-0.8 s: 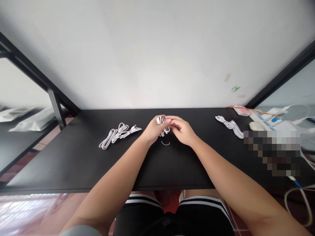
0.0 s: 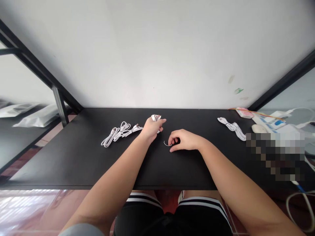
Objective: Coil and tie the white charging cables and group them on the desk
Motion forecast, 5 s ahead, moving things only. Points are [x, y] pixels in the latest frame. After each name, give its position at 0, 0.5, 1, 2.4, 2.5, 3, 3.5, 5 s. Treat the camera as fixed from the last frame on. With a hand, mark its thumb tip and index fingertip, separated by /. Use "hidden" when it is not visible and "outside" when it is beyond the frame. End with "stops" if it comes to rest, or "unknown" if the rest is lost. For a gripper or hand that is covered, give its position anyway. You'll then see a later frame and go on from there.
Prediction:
white charging cable: [157, 122] [159, 123] [160, 119] [172, 122] [173, 122] [171, 115] [168, 115] [174, 121]
white twist tie: [167, 145] [165, 142] [169, 132] hidden hidden hidden hidden hidden
left hand: [168, 117]/[162, 118] [166, 118]/[164, 119] [168, 119]/[165, 121] [173, 118]/[178, 121] [173, 118]/[178, 122] [160, 111]/[160, 106] [160, 116]/[171, 109] [164, 113]/[156, 119]
right hand: [171, 152]/[170, 147] [169, 143]/[170, 143] [170, 129]/[172, 131] [175, 120]/[174, 119] [175, 120]/[174, 119] [188, 113]/[187, 112] [185, 119]/[180, 116] [193, 112]/[196, 114]

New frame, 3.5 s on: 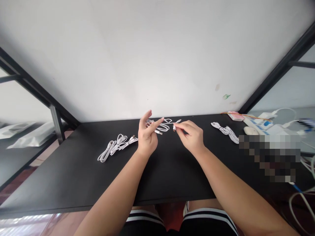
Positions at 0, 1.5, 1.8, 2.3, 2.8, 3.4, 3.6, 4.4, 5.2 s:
white charging cable: [161, 125] [169, 129] [168, 128] [165, 131] [163, 133] [161, 132] [164, 132] [166, 130] [166, 129]
white twist tie: hidden hidden hidden hidden hidden [164, 135] [157, 139] [165, 133] hidden
left hand: [153, 126]/[163, 120] [158, 123]/[151, 129] [162, 128]/[155, 131] [169, 130]/[163, 133] [172, 135]/[169, 138] [168, 134]/[165, 140] [169, 142]/[168, 145] [166, 130]/[165, 138] [168, 129]/[166, 135]
right hand: [178, 128]/[172, 126] [185, 119]/[189, 121] [185, 119]/[186, 119] [172, 128]/[172, 129] [168, 131]/[169, 130] [167, 135]/[167, 133] [162, 140]/[160, 137] [167, 132]/[165, 132] [168, 132]/[166, 134]

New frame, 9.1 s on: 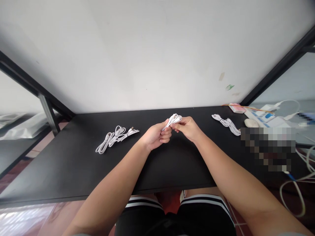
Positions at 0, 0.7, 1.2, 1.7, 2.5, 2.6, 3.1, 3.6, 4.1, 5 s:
white charging cable: [171, 121] [166, 119] [166, 120] [165, 120] [165, 121] [165, 121] [167, 119] [168, 119] [167, 119] [180, 112]
left hand: [170, 119]/[166, 130] [164, 117]/[161, 127] [166, 120]/[160, 128] [166, 121]/[160, 128] [167, 122]/[160, 129] [166, 122]/[160, 129] [164, 117]/[163, 129] [166, 116]/[164, 129] [165, 116]/[165, 128] [168, 131]/[172, 135]
right hand: [170, 125]/[169, 125] [169, 124]/[166, 122] [170, 123]/[165, 122] [169, 125]/[164, 125] [169, 125]/[164, 126] [169, 125]/[164, 125] [168, 123]/[167, 125] [168, 123]/[167, 125] [167, 123]/[167, 124] [181, 108]/[185, 109]

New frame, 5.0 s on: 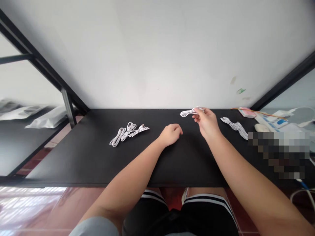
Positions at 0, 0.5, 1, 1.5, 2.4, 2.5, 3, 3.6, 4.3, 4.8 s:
white charging cable: [191, 112] [146, 127] [135, 136] [138, 137] stops
white charging cable: [229, 123] [229, 123] [229, 123] [229, 123] [231, 122] [230, 122] [203, 114] [183, 122] [186, 120] [186, 120]
right hand: [193, 108]/[195, 110] [145, 124]/[151, 123] [136, 134]/[145, 134] [169, 117]/[171, 119] [227, 122]/[232, 121] [228, 122]/[230, 122] [202, 112]/[202, 111] [180, 124]/[177, 122] [183, 120]/[181, 120] [183, 121]/[181, 120]

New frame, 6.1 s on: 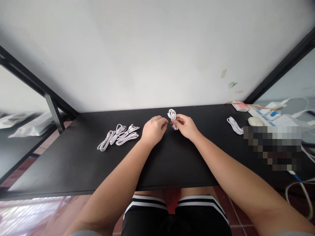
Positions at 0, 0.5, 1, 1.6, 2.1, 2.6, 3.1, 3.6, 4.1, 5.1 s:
left hand: [165, 125]/[168, 124] [168, 124]/[170, 124] [165, 121]/[165, 122] [165, 123]/[166, 122] [166, 123]/[167, 125] [167, 121]/[165, 123] [172, 127]/[168, 121] [169, 122]/[169, 125] [165, 123]/[165, 124] [169, 123]/[168, 124]

